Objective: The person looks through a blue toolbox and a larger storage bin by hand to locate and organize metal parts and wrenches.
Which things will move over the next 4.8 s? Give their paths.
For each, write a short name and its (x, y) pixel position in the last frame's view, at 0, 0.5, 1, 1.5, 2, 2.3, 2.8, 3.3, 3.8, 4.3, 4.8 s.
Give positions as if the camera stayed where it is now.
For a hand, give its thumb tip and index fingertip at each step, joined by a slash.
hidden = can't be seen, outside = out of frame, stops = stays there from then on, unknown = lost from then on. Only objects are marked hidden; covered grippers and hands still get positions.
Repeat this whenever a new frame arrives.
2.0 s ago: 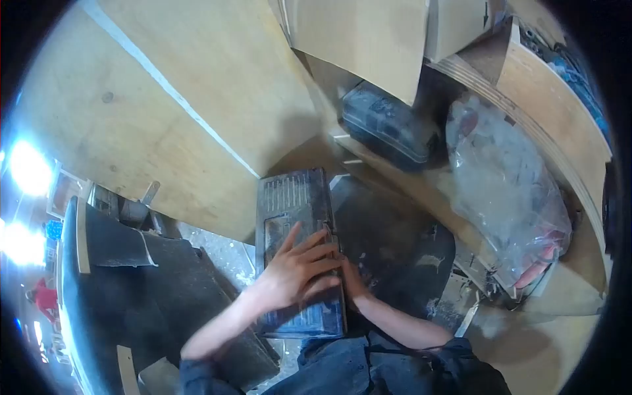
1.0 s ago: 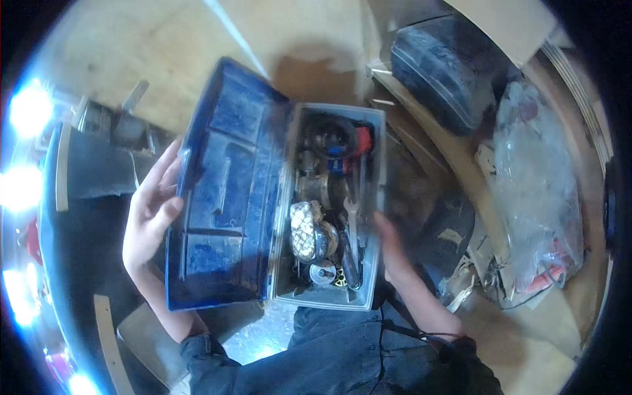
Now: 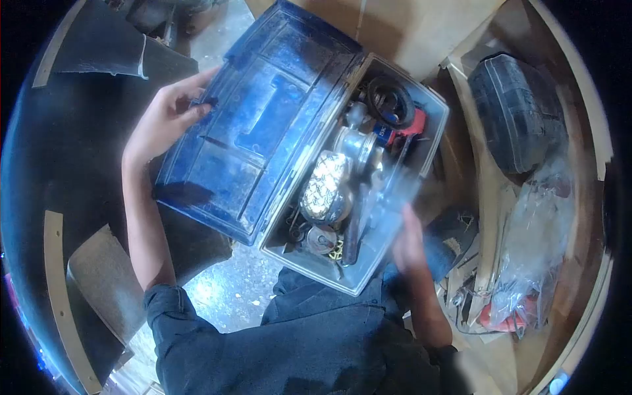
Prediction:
blue-lidded toolbox: (341, 176) (357, 170) (359, 165) (358, 164) (358, 164) (357, 164) (361, 164) (360, 167) stops
black rubber ring: (390, 103) (390, 103) (390, 103) (390, 103) (387, 97) (399, 95) (444, 79) (378, 198) (420, 160) (391, 104) (391, 104)
left hand: (208, 112)/(221, 71) (312, 186)/(304, 138) (306, 184)/(301, 146) (296, 175)/(293, 148) unknown
right hand: (404, 205)/(385, 201) (405, 207)/(392, 199) (387, 222)/(426, 161) (325, 224)/(323, 165) (401, 138)/(403, 108) (420, 118)/(416, 104) (462, 113)/(458, 103) (404, 149)/(400, 123) (450, 125)/(444, 109) (384, 196)/(386, 186) (373, 200)/(370, 193)

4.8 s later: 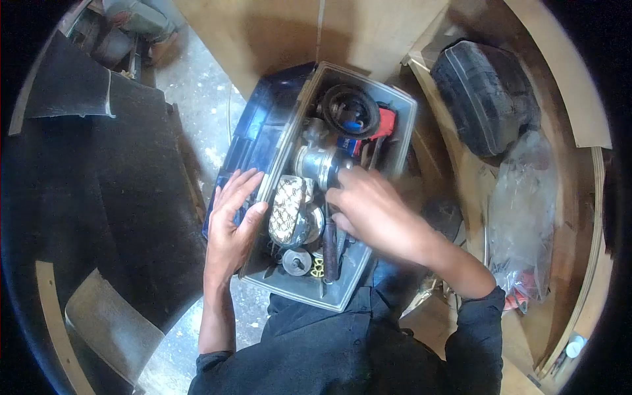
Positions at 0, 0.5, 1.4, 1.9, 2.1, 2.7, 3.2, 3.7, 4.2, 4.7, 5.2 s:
blue-lidded toolbox: (324, 185) (320, 185) (326, 184) (317, 186) (306, 192) (309, 192) (312, 191) (317, 193) (310, 194) stops
shiny metal part with crosshatched top: (292, 211) (292, 211) (292, 211) (300, 219) (351, 216) (402, 196) (299, 226) (279, 242) stops
silver combination wrench: hidden hidden hidden hidden hidden hidden hidden hidden (357, 213) (370, 236) (306, 261)
right hand: (344, 213)/(341, 207) (341, 217)/(332, 204) (305, 256)/(282, 201) (304, 261)/(289, 209) (350, 258)/(357, 173) (395, 231)/(416, 159) (305, 265)/(285, 219) (351, 245)/(344, 240) (392, 216)/(387, 211) (380, 237)/(378, 225) (338, 246)/(331, 240)

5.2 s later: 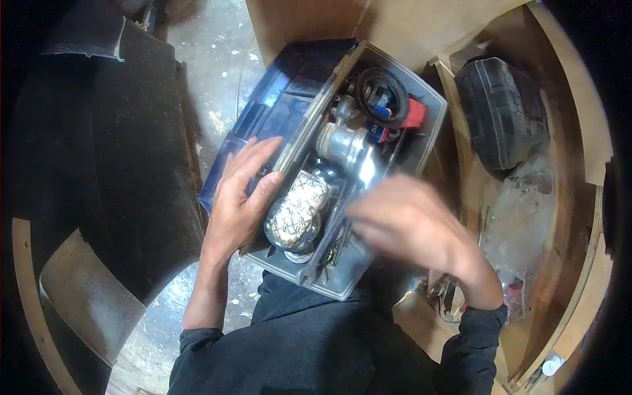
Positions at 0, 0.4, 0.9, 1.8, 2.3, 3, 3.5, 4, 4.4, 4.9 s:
blue-lidded toolbox: (338, 168) (336, 166) (331, 166) (341, 160) (350, 153) (348, 153) (356, 153) (348, 148) (353, 143) (344, 162)
black rubber ring: (382, 98) (382, 98) (382, 98) (382, 98) (382, 98) (391, 84) (372, 179) stops
silver combination wrench: (331, 237) (330, 242) (330, 255) (356, 203) stops
red-handled long tool: (414, 116) (414, 116) (414, 116) (414, 116) (414, 116) hidden hidden hidden hidden (395, 132)
small grooved metal piston: hidden hidden hidden hidden hidden (369, 87) (369, 87) (372, 88) (384, 115) (383, 112)
left hand: (281, 175)/(277, 144) (281, 176)/(277, 143) (282, 177)/(277, 143) (279, 178)/(277, 143) (277, 181)/(274, 145) (279, 184)/(276, 146) (279, 185)/(277, 148) (279, 183)/(277, 146) (278, 184)/(276, 145) (261, 167)/(236, 114)
right hand: (363, 225)/(358, 217) (370, 205)/(372, 206) (395, 230)/(393, 221) (396, 193)/(385, 182) (402, 169)/(400, 157) (413, 115)/(415, 105) (381, 116)/(383, 87) (394, 93)/(394, 79) (400, 129)/(400, 99) (411, 192)/(395, 185)

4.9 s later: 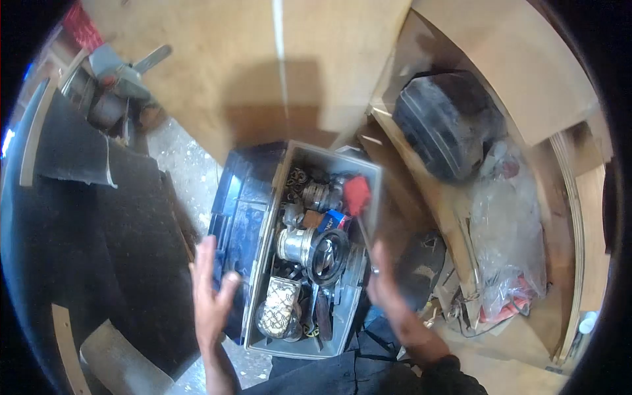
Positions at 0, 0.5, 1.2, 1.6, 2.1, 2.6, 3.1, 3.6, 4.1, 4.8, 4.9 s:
blue-lidded toolbox: (306, 251) (303, 254) (317, 237) (316, 236) (318, 230) stops
red-handled long tool: (357, 196) (355, 217) stops
large black tool case: (449, 124) (449, 124) (449, 124) (449, 124) (449, 124) (440, 138) (430, 136) (474, 136) (452, 118) (450, 129) (453, 130)
clear plastic bag of parts: (507, 229) (507, 229) (507, 229) (507, 229) (507, 229) (507, 229) (507, 229) (519, 279) (528, 289) (557, 275) (557, 275)
left hand: (239, 277)/(210, 240) (164, 238)/(169, 245) (238, 236)/(233, 218) (256, 224)/(254, 210) (245, 207)/(245, 178) (427, 121)/(406, 84) (402, 59)/(397, 64) (471, 197)/(501, 169) (460, 163)/(483, 150) (480, 100)/(504, 85) (506, 119)/(512, 87)
right hand: (384, 246)/(371, 243) (352, 246)/(342, 243) (356, 224)/(353, 229) (342, 225)/(340, 231) (473, 209)/(474, 198) (504, 152)/(502, 145) (488, 161)/(497, 147) (511, 184)/(521, 171) (513, 180)/(517, 172) (497, 154)/(494, 143) (498, 133)/(496, 123)

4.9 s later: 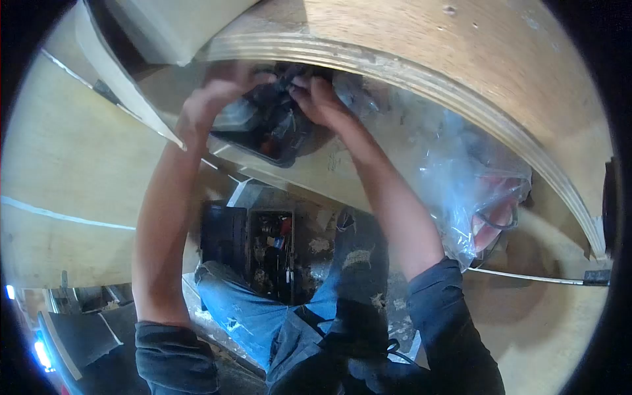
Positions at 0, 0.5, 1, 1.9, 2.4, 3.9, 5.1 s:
large black tool case: (269, 118) (266, 110) (262, 131) (236, 147) (235, 146) (238, 140) (216, 145)
left hand: (273, 79)/(265, 50) (220, 91)/(213, 61) (182, 103)/(171, 73) (173, 106)/(165, 96) (163, 108)/(158, 94) (157, 103)/(148, 95) (155, 99)/(136, 88)
right hand: (293, 88)/(293, 79) (281, 166)/(287, 154) (294, 183)/(292, 173) (307, 154)/(307, 131) (294, 193)/(303, 185) (277, 103)/(282, 92) (321, 67)/(324, 49)

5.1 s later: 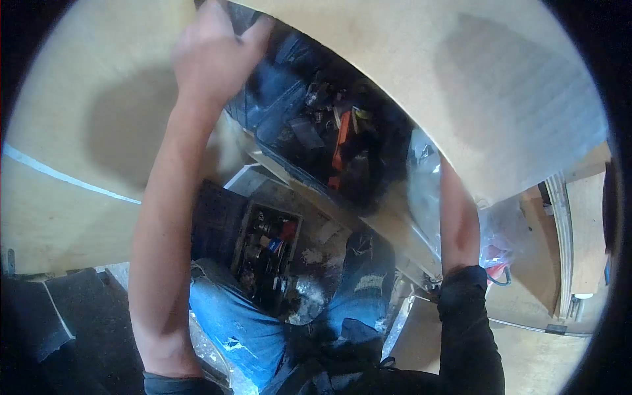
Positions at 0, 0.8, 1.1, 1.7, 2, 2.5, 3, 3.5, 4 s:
large black tool case: (331, 138) (315, 133) (310, 132) (311, 132) (313, 130) (314, 130) (312, 129) (311, 135) (317, 134)
long orange hand tool: (341, 148) (343, 143) (342, 143) (363, 125) (378, 118) (343, 159) stops
black tape roll with yellow core: hidden hidden hidden (391, 90) (411, 85) (397, 97) (397, 97) hidden hidden
left hand: (257, 19)/outside (267, 16)/outside (265, 21)/outside (270, 19)/outside (268, 19)/outside (267, 19)/outside (266, 19)/outside (272, 18)/outside (266, 21)/outside
right hand: (418, 95)/(427, 79) (362, 110)/(367, 99) (375, 105)/(380, 86) (400, 96)/(403, 80) (419, 91)/(425, 78) (364, 113)/(363, 107) (347, 103)/(348, 102) (381, 101)/(371, 97) (360, 132)/(358, 114)

